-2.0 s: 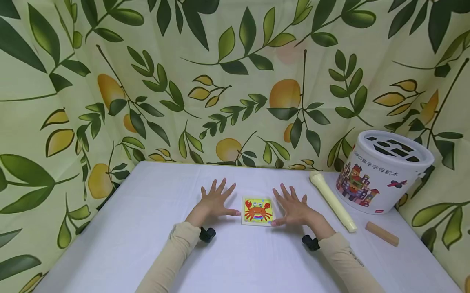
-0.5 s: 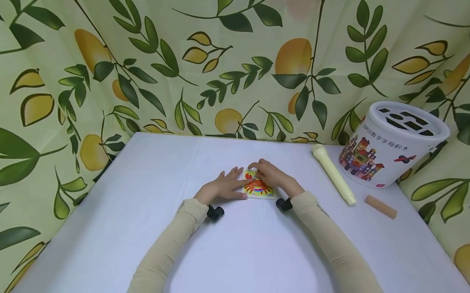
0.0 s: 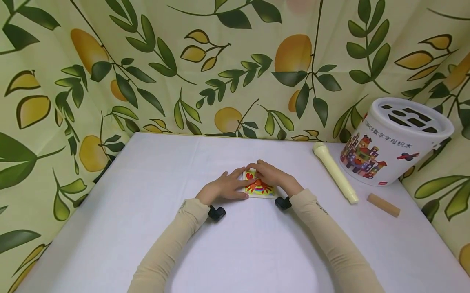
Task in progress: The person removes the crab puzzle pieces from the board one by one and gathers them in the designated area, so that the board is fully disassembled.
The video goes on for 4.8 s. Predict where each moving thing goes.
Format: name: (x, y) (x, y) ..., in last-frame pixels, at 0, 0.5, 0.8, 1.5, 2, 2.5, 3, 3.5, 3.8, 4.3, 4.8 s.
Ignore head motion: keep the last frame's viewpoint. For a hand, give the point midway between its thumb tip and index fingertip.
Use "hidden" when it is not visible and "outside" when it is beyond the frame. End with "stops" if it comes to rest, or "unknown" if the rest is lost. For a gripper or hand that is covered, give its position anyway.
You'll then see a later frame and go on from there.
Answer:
puzzle piece with crab claw: (250, 176) (250, 176) (250, 176) (250, 176) (250, 176) (250, 176) (250, 175) (251, 174) (257, 172) (284, 175) (283, 175)
right hand: (253, 174) (253, 174) (252, 174) (253, 174) (253, 174) (252, 174) (254, 173) (255, 171) (264, 168) (291, 170) (290, 172)

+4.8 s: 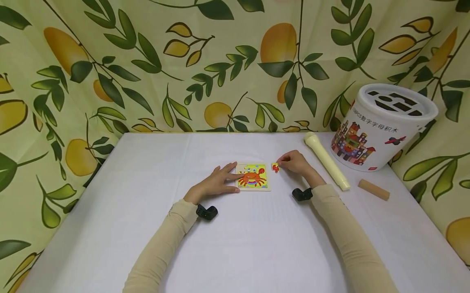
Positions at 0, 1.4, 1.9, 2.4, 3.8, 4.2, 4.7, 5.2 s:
puzzle piece with crab eyes: (252, 168) (250, 168) (251, 166) (251, 167) (290, 167) stops
right hand: (282, 164) (249, 170) (250, 168) (254, 163) (296, 164) (290, 161) (261, 169) (260, 172)

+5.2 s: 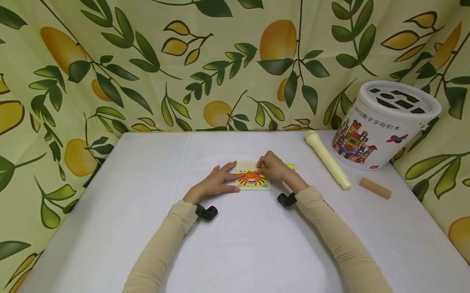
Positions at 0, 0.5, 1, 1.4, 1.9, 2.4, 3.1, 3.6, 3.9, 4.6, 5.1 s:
puzzle piece with crab claw: (261, 168) (262, 166) (262, 168) (288, 163) (305, 169) stops
puzzle piece with crab side: (245, 176) (245, 176) (245, 176) (245, 176) (245, 176) (245, 176) (245, 176) (244, 175) (245, 174) (245, 173) (272, 168)
right hand: (260, 172) (262, 166) (265, 161) (290, 156) (308, 164) (308, 164) (253, 165) (250, 170) (250, 171) (249, 170) (276, 165)

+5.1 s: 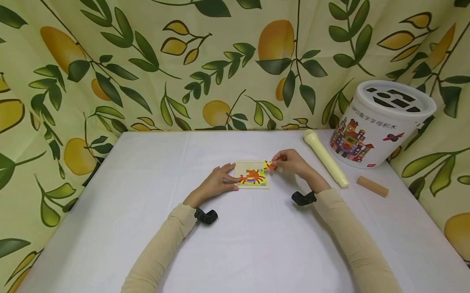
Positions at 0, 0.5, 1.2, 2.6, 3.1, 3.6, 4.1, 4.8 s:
puzzle piece with crab side: (270, 167) (277, 176) hidden hidden hidden hidden hidden (275, 176)
puzzle piece with crab body: (252, 173) (252, 173) (252, 173) (251, 172) (252, 172) (252, 171) (252, 172) (283, 176)
right hand: (274, 164) (284, 174) (258, 164) (254, 168) (256, 168) (256, 167) (256, 167) (289, 171)

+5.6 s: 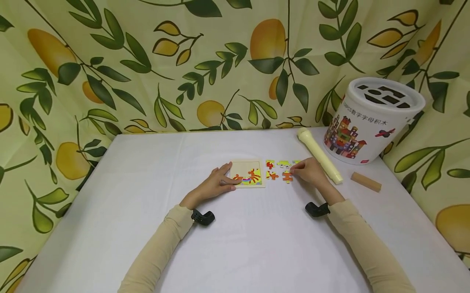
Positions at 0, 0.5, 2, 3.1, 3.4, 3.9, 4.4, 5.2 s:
puzzle piece with crab side: (255, 173) (255, 173) (254, 170) (300, 176) stops
right hand: (295, 171) (262, 165) (259, 166) (307, 174) (308, 173) (271, 170) (241, 175) (241, 175)

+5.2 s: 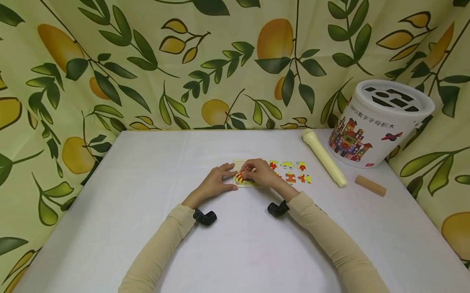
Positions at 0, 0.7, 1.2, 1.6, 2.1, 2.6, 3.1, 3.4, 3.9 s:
puzzle piece with crab legs: (240, 177) (271, 188) stops
puzzle piece with striped belly: (250, 180) (250, 180) (250, 180) (250, 180) (248, 180) (249, 179) (249, 179) (249, 178) (280, 184)
right hand: (244, 174) (277, 183) (283, 185) (271, 176) (251, 174) (251, 175) (253, 177) (254, 176) (284, 179)

